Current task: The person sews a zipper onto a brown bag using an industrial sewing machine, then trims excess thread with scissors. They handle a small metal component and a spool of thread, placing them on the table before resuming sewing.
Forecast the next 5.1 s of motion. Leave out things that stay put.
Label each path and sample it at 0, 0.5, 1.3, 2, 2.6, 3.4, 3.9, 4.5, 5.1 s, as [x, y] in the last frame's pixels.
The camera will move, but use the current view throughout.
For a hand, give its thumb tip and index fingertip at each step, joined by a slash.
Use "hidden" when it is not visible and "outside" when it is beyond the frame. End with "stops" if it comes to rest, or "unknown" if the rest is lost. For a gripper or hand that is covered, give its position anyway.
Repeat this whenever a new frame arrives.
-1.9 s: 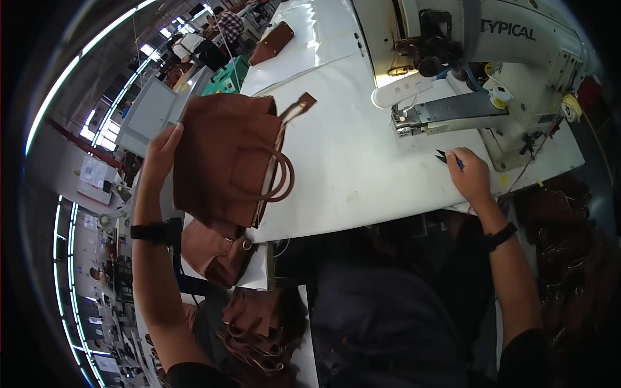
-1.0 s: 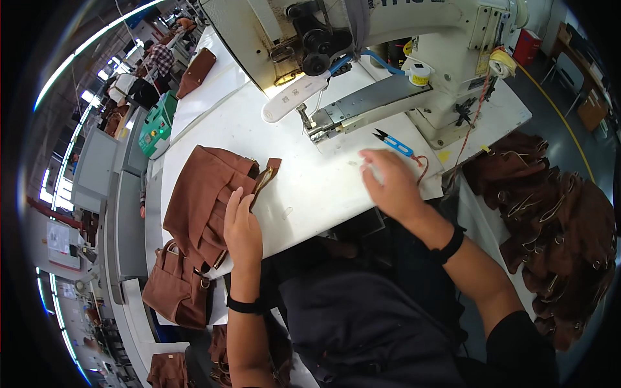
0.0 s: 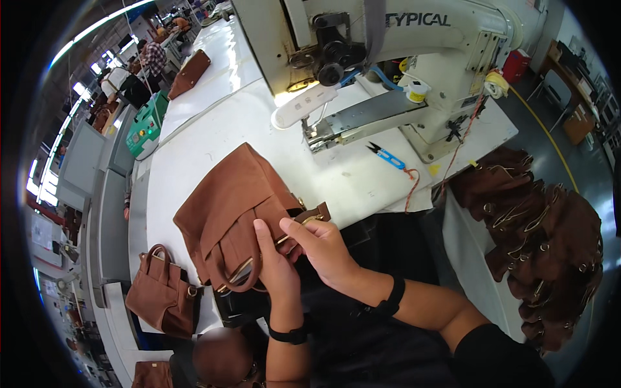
brown handbag with zipper: [236, 213] [218, 205] [232, 140] [241, 140] [245, 146] [242, 156] [249, 142] [257, 141] [245, 149]
left hand: [252, 225]/[273, 221] [230, 217]/[239, 204] [261, 111]/[272, 95] [273, 111]/[282, 101] [274, 139]/[280, 123] [282, 135]/[286, 123] [293, 133]/[303, 117] [286, 128]/[306, 116] [276, 136]/[277, 125]
right hand: [285, 223]/[282, 239] [260, 207]/[261, 221] [355, 130]/[349, 104] [321, 135]/[322, 114] [320, 156]/[323, 132] [325, 121]/[334, 123] [318, 129]/[319, 114] [327, 114]/[329, 108] [320, 113]/[325, 105]

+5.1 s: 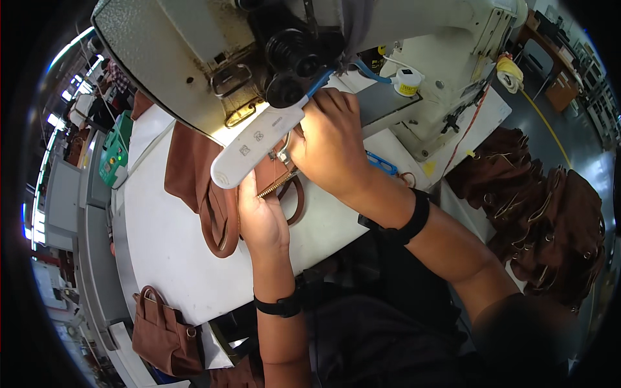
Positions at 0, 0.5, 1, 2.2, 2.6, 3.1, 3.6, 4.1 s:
brown handbag with zipper: [206, 184] [221, 197] [239, 189] [242, 185] [208, 179] [204, 170] [203, 166] [200, 166]
left hand: [239, 161]/[239, 144] [244, 165]/[242, 147] [282, 224]/[283, 213] [232, 185]/[209, 180] [264, 191]/[267, 167] [265, 194]/[280, 167] [260, 198]/[281, 167] [256, 199]/[279, 169]
right hand: [289, 123]/[294, 112] [292, 125]/[299, 118] [285, 128]/[293, 116] [294, 123]/[299, 115] [289, 128]/[293, 113] [308, 135]/[311, 113] unknown

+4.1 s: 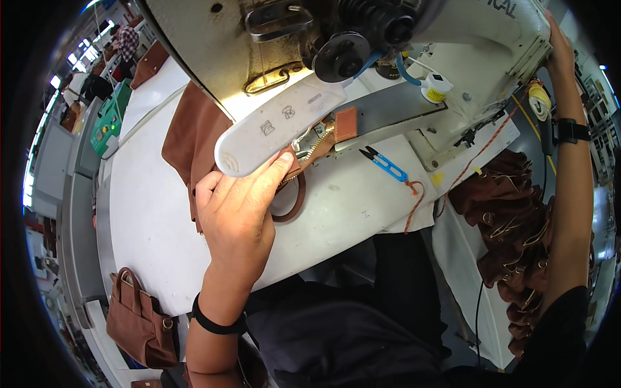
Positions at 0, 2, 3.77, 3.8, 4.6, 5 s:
brown handbag with zipper: [196, 145] [237, 158] [245, 155] [244, 155] [249, 149] [247, 151]
left hand: [254, 191]/[286, 161] [249, 192]/[267, 164] [260, 183]/[276, 166] [261, 183]/[276, 166] [261, 185]/[269, 169] [264, 188]/[280, 170]

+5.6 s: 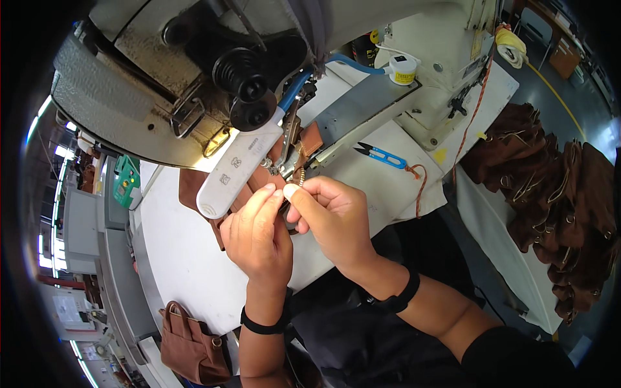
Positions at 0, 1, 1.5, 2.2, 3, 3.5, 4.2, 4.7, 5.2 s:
brown handbag with zipper: [243, 194] [204, 203] [221, 231] [198, 201] stops
left hand: [273, 207]/[278, 192] [271, 207]/[279, 194] [268, 202]/[273, 188] [277, 200]/[279, 187] [275, 195]/[278, 186] [272, 195]/[277, 183] [272, 195]/[275, 185] [268, 193]/[270, 183] [266, 191]/[270, 179]
right hand: [292, 190]/[291, 202] [294, 182]/[294, 198] [294, 168]/[291, 184] [295, 176]/[290, 192] [295, 163]/[310, 190] [298, 162]/[312, 184] [289, 157]/[290, 161] stops

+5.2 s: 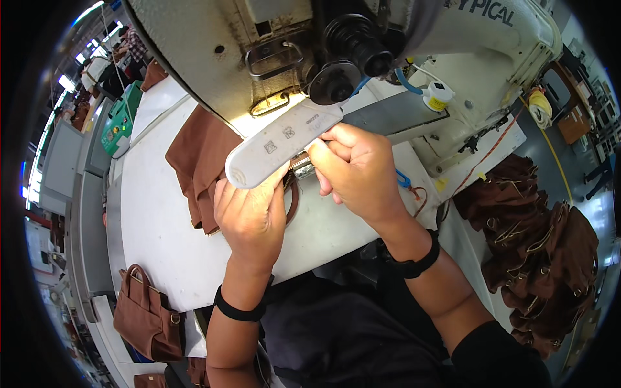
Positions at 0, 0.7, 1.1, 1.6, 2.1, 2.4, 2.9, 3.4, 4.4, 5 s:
brown handbag with zipper: [202, 163] [262, 182] [241, 219] [281, 258] [282, 261] [279, 259] [280, 255] [276, 262] [283, 253] [281, 256]
left hand: [274, 174]/[283, 163] [249, 153]/[256, 143] [264, 152]/[259, 133] [275, 153]/[271, 164] [276, 155]/[281, 141] [270, 157]/[273, 149] [272, 160]/[277, 162] [288, 161]/[293, 151] [287, 155]/[293, 153] [277, 156]/[286, 158]
right hand: [310, 143]/[306, 150] [306, 136]/[305, 154] [307, 134]/[302, 145] [311, 139]/[311, 147] [312, 138]/[315, 152] [329, 142]/[321, 137] [319, 198]/[306, 196] unknown

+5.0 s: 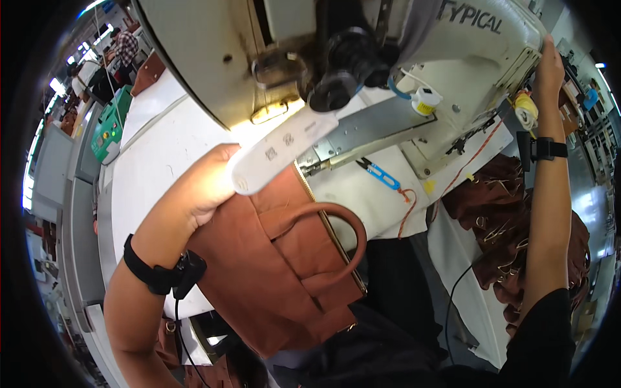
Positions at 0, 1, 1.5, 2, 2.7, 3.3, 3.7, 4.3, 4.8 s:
left hand: [269, 161]/[277, 162] [266, 164]/[269, 146] [271, 164]/[274, 136] [249, 175]/[249, 168] [261, 199]/[268, 173] [261, 177]/[266, 153] [271, 179]/[271, 162] [267, 168]/[262, 148] [265, 144]/[270, 137]
right hand: [547, 34]/[537, 33] [534, 51]/[535, 47] [539, 53]/[526, 49] [546, 34]/[529, 29] [341, 219]/[330, 203] [301, 224]/[297, 224] [310, 224]/[298, 219] [311, 224]/[303, 215] [310, 207]/[306, 202]

